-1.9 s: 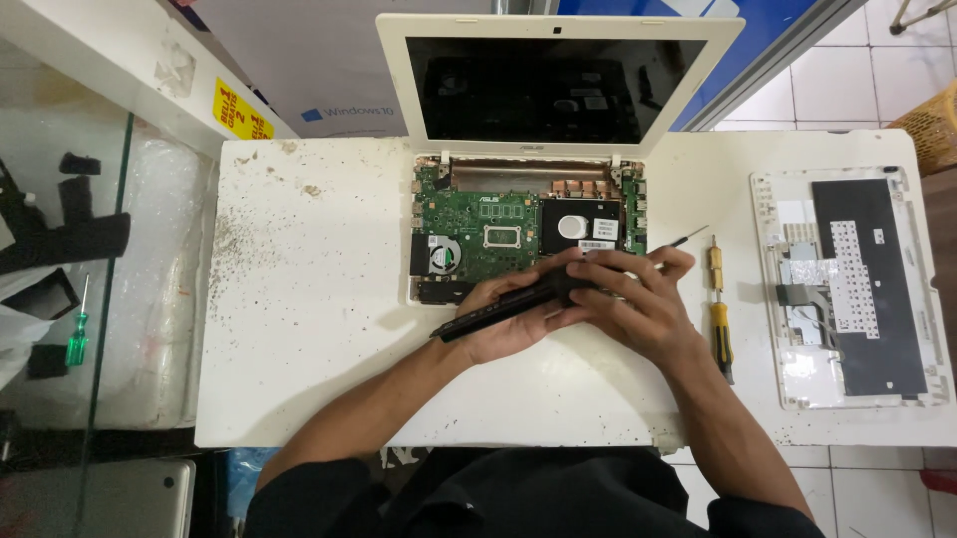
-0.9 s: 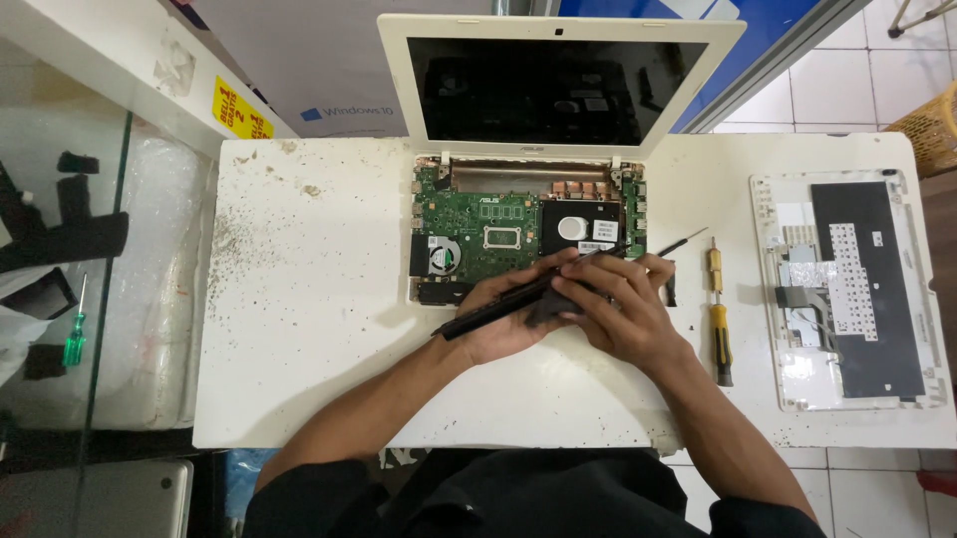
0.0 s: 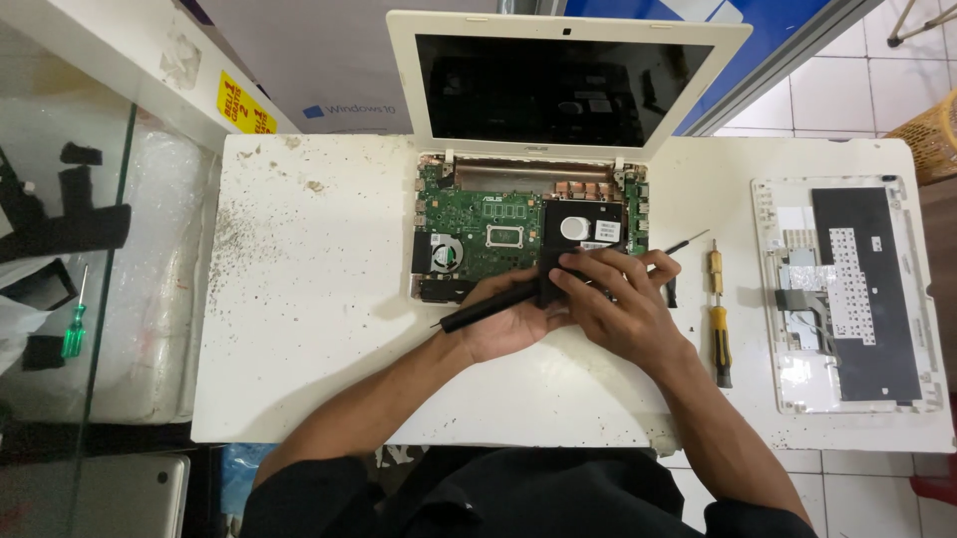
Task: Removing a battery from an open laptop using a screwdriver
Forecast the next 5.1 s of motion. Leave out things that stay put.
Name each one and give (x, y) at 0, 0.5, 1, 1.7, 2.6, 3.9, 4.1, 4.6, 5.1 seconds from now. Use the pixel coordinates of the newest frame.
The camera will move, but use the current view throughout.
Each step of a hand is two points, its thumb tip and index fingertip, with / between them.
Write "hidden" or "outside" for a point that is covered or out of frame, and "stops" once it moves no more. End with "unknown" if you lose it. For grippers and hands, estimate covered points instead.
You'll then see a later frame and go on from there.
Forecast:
small dark wiping cloth: (550, 287) (563, 279) (568, 283) (564, 284) (538, 293) (549, 283) (517, 325) stops
left hand: (536, 269)/(552, 265) (538, 264)/(565, 252) (541, 265)/(557, 254) (535, 261)/(591, 273) (524, 269)/(557, 260) (521, 265)/(565, 270) (523, 274)/(558, 285) stops
right hand: (573, 284)/(549, 274) (581, 270)/(564, 264) (579, 285)/(564, 269) (582, 278)/(562, 270) (554, 293)/(549, 286) (562, 281)/(570, 287) (524, 317)/(530, 324) (531, 315)/(536, 322) (522, 318)/(533, 326)

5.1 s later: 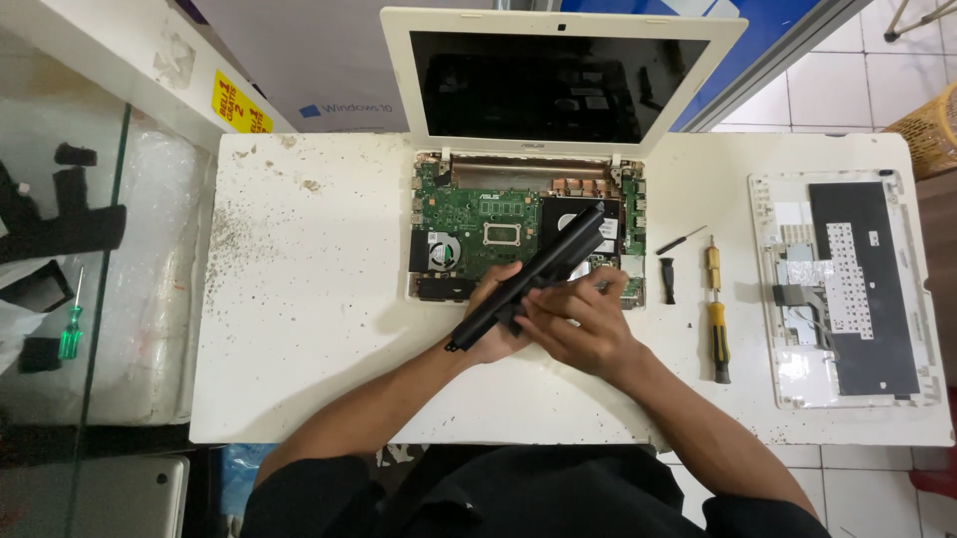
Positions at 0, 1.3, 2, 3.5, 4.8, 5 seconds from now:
small dark wiping cloth: (513, 318) (571, 264) (537, 297) (550, 279) (525, 298) (567, 266)
left hand: (518, 262)/(555, 275) (520, 264)/(581, 256) (527, 269)/(559, 271) (520, 265)/(564, 267) (517, 260)/(552, 265) (519, 252)/(577, 255)
right hand: (520, 313)/(531, 321) (583, 253)/(594, 262) (547, 294)/(559, 299) (559, 279)/(569, 284) (537, 297)/(555, 308) (576, 262)/(588, 280)

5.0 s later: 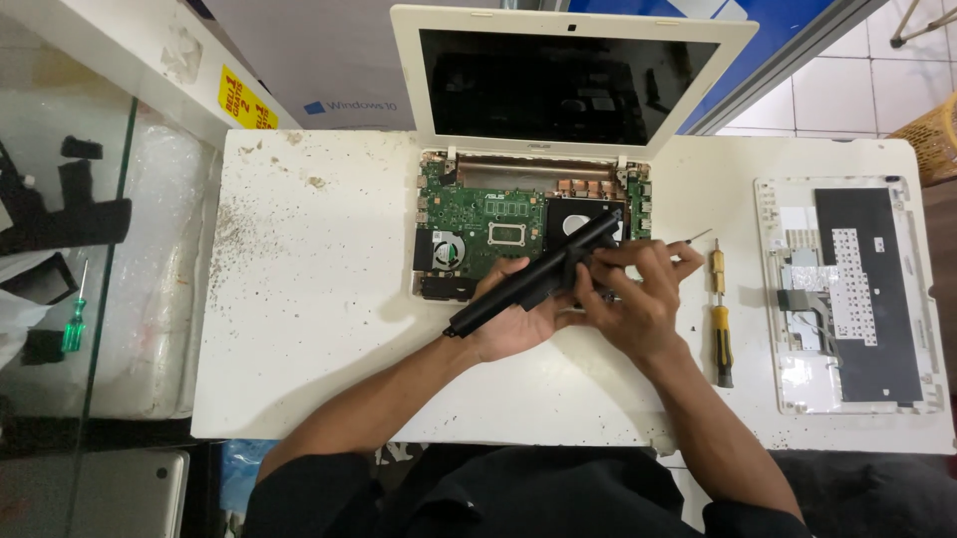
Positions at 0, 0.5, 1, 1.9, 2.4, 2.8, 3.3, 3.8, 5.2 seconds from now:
long black laptop battery: (534, 273) (535, 272) (537, 274) (534, 275) (535, 274) (548, 282) (557, 297) (561, 312) (557, 316)
small dark wiping cloth: (573, 269) (571, 263) (561, 272) (563, 268) (530, 287) (512, 290) (474, 327) hidden (474, 376)
left hand: (524, 254)/(582, 258) (526, 258)/(579, 258) (530, 254)/(581, 263) (527, 254)/(570, 256) (528, 261)/(543, 258) (537, 265)/(565, 258) (556, 284)/(601, 263) (569, 306)/(613, 266) (572, 313)/(607, 269)
right hand: (582, 265)/(594, 283) (577, 261)/(593, 277) (570, 270)/(581, 285) (574, 258)/(584, 273) (545, 283)/(547, 283) (541, 337)/(516, 317) (487, 359)/(470, 350) (479, 370)/(468, 366) (482, 380)/(468, 368)

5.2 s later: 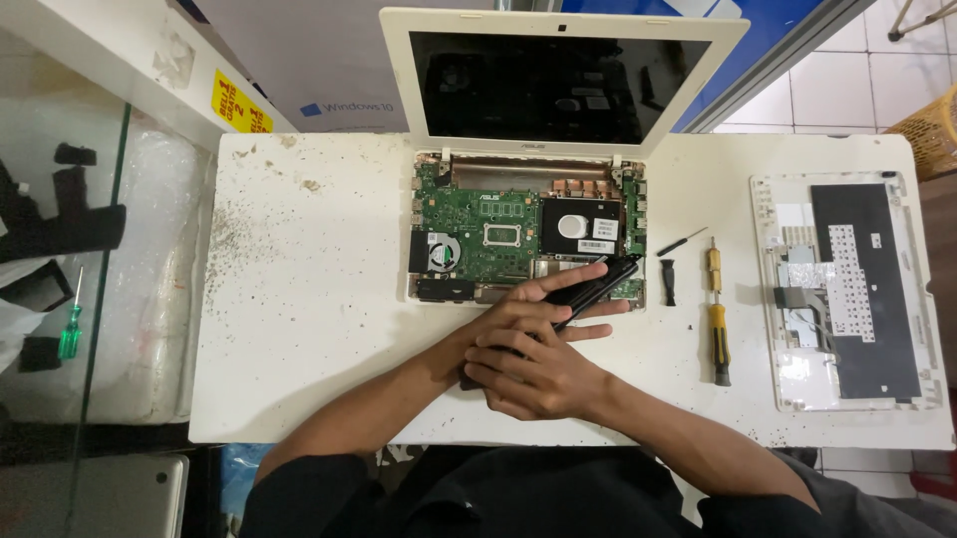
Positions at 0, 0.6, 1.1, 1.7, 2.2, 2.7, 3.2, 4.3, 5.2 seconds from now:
long black laptop battery: (553, 317) (552, 320) (554, 320) (553, 319) (550, 314) (550, 317) (550, 318) (549, 316) (540, 298)
small dark wiping cloth: (470, 378) (467, 383) (467, 379) (463, 376) (469, 381) (460, 375) (462, 383) (471, 384) (609, 282)
left hand: (568, 313)/(603, 269) (570, 315)/(609, 267) (572, 316)/(610, 268) (571, 315)/(608, 267) (572, 313)/(603, 265) (569, 311)/(604, 265) (573, 309)/(606, 264) (572, 308)/(602, 262) (532, 263)/(564, 233)
right hand: (478, 382)/(464, 370) (479, 389)/(463, 371) (481, 382)/(472, 375) (477, 381)/(468, 371) (477, 381)/(473, 377) (472, 371)/(464, 366) (484, 377)/(468, 374) (483, 395)/(477, 385) (610, 285)/(589, 277)

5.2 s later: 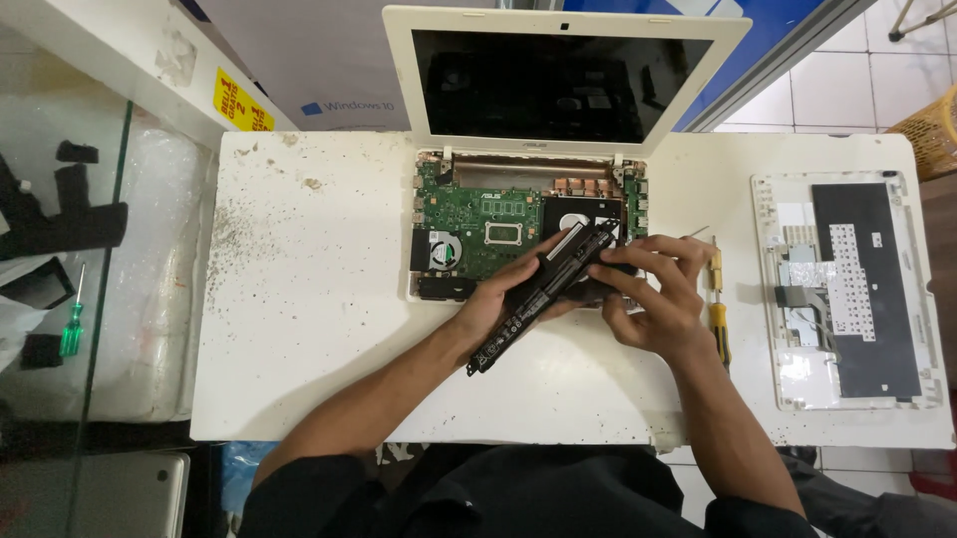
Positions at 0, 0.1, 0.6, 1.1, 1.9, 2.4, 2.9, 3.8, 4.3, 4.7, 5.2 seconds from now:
small dark wiping cloth: (610, 279) (607, 281) (563, 298) (574, 270) (543, 280) (524, 309) (552, 307) (552, 298) (543, 304) hidden hidden
left hand: (533, 261)/(565, 231) (536, 258)/(570, 229) (534, 268)/(567, 244) (540, 267)/(571, 241) (529, 273)/(559, 248) (528, 276)/(558, 252) (538, 275)/(569, 249) (513, 261)/(573, 239) (509, 273)/(575, 232) (514, 271)/(584, 231) (506, 268)/(577, 228)
right hand: (611, 282)/(590, 275) (616, 284)/(589, 275) (585, 285)/(549, 280) (589, 265)/(564, 269) (549, 308)/(532, 300) (549, 305)/(531, 307) (569, 296)/(554, 287) (568, 302)/(554, 293) (556, 299)/(542, 294) (560, 303)/(555, 286) (561, 304)/(545, 298)

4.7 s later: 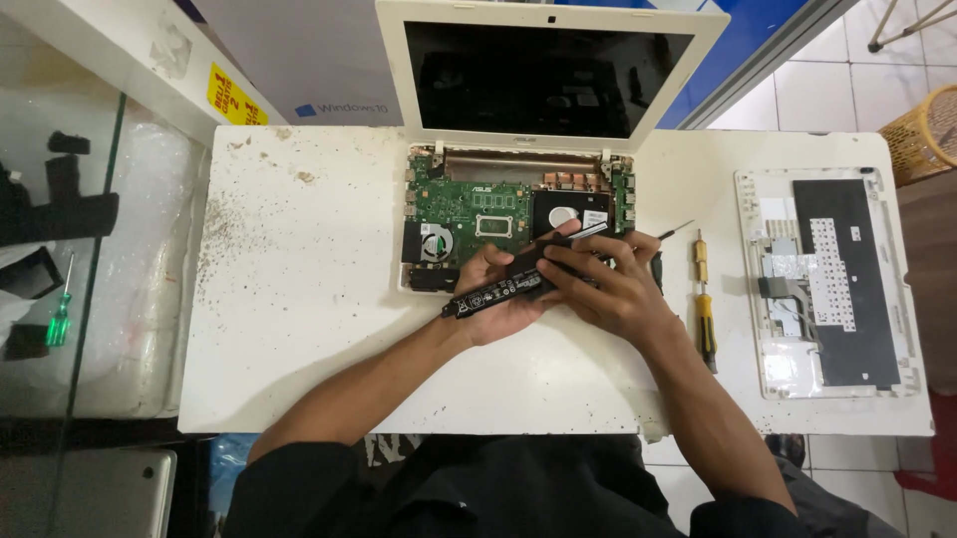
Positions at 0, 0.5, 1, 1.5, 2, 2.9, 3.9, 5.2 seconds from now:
left hand: (504, 257)/(572, 220) (496, 254)/(565, 216) (500, 253)/(570, 218) (503, 249)/(563, 214) (485, 264)/(545, 234) (487, 254)/(543, 232) (494, 246)/(550, 235) (485, 238)/(544, 234)
right hand: (548, 288)/(544, 273) (549, 287)/(534, 282) (558, 283)/(540, 281) (559, 267)/(544, 272) (545, 276)/(534, 284) (544, 288)/(543, 293) (535, 296)/(538, 299) (545, 285)/(546, 288)

